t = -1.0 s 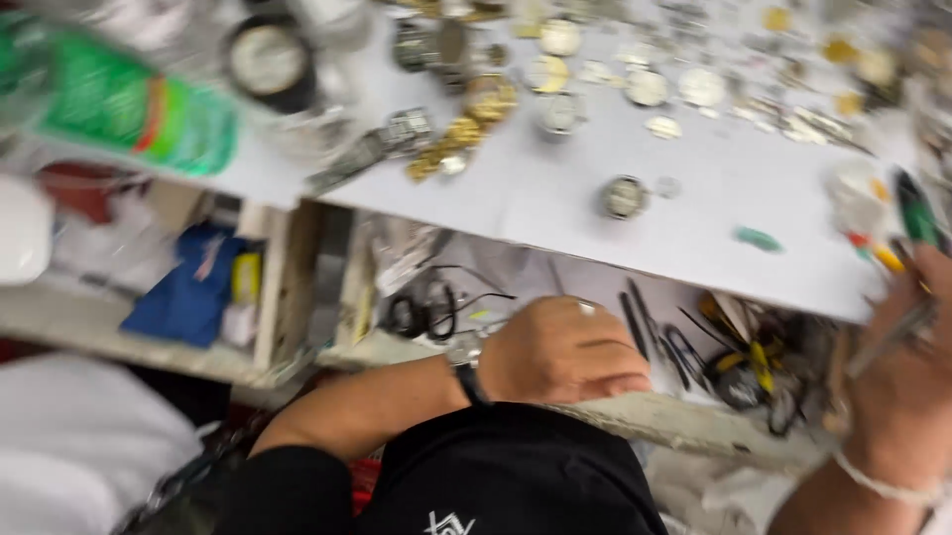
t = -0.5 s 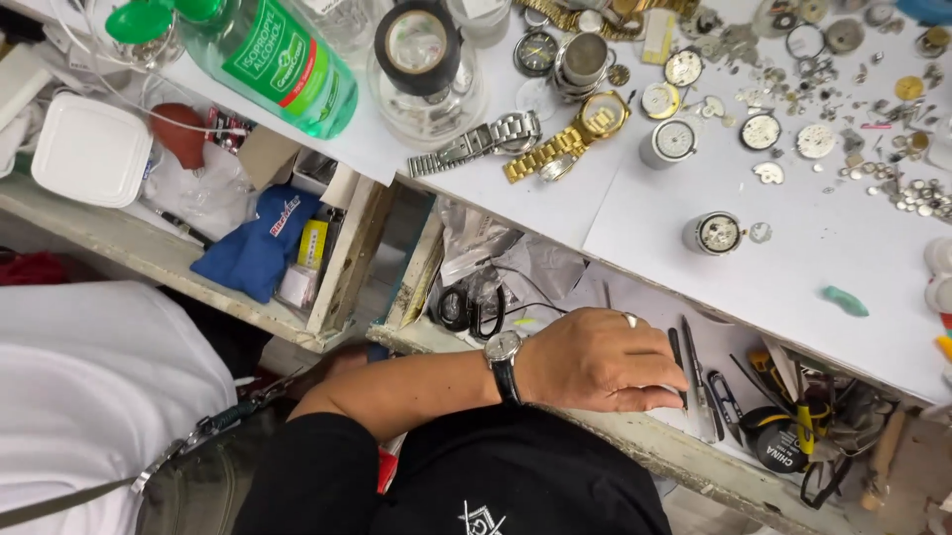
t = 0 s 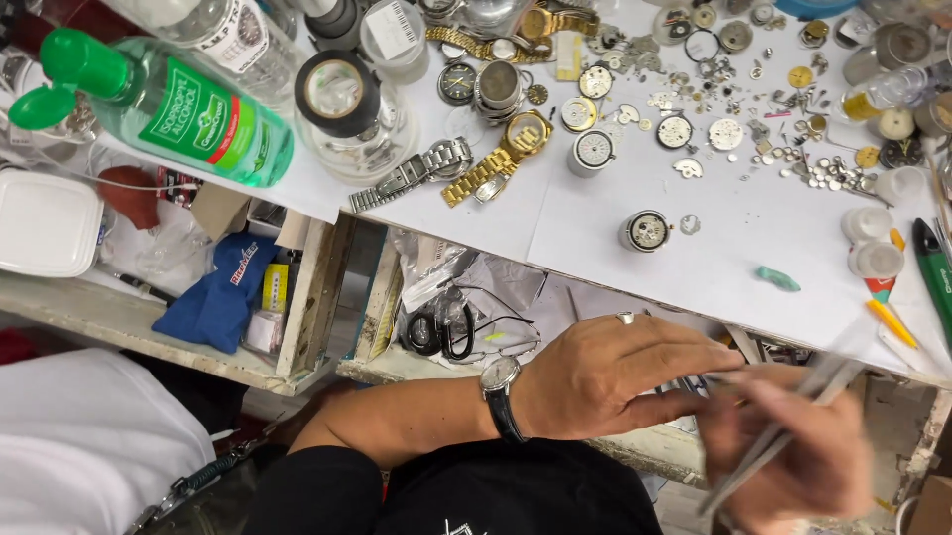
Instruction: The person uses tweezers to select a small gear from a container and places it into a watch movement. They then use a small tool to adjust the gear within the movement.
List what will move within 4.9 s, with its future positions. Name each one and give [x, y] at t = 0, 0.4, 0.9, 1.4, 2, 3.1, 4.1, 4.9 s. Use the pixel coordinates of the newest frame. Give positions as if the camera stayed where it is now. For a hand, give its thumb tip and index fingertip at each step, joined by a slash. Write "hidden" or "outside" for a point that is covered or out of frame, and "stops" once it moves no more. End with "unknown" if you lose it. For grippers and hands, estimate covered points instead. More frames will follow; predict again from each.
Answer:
long steel tweezers: [776, 431] [718, 413] [741, 358] [734, 339] [720, 334] [711, 333] [706, 336] [716, 333]
small metal watchmaker's screwdriver: [702, 382] [634, 342] [590, 252] [615, 192] stops
left hand: [706, 403]/[729, 352] [667, 374]/[669, 347] [633, 283]/[635, 262] [643, 205]/[638, 209] [652, 209]/[646, 202] [650, 208]/[637, 206] [650, 207]/[641, 202] [648, 207]/[632, 213]
right hand: [734, 387]/[768, 375] [672, 383]/[689, 354] [701, 356]/[716, 335] [700, 302]/[713, 285] [687, 299]/[697, 284] [678, 299]/[690, 288] [676, 298]/[686, 289] [684, 297]/[695, 283]

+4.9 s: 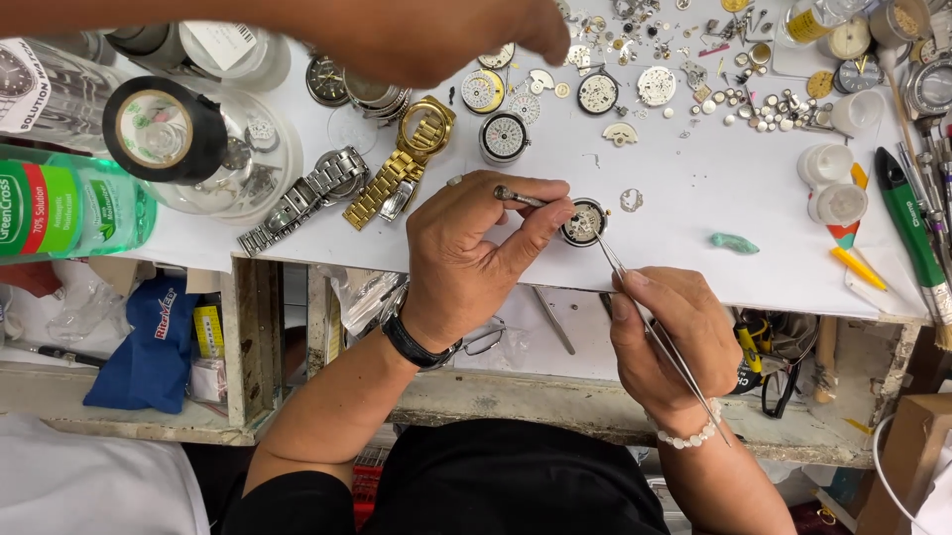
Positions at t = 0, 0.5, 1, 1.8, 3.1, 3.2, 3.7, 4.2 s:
left hand: [562, 209]/[546, 216] [565, 209]/[554, 206] [566, 206]/[551, 207] [562, 208]/[556, 202] stops

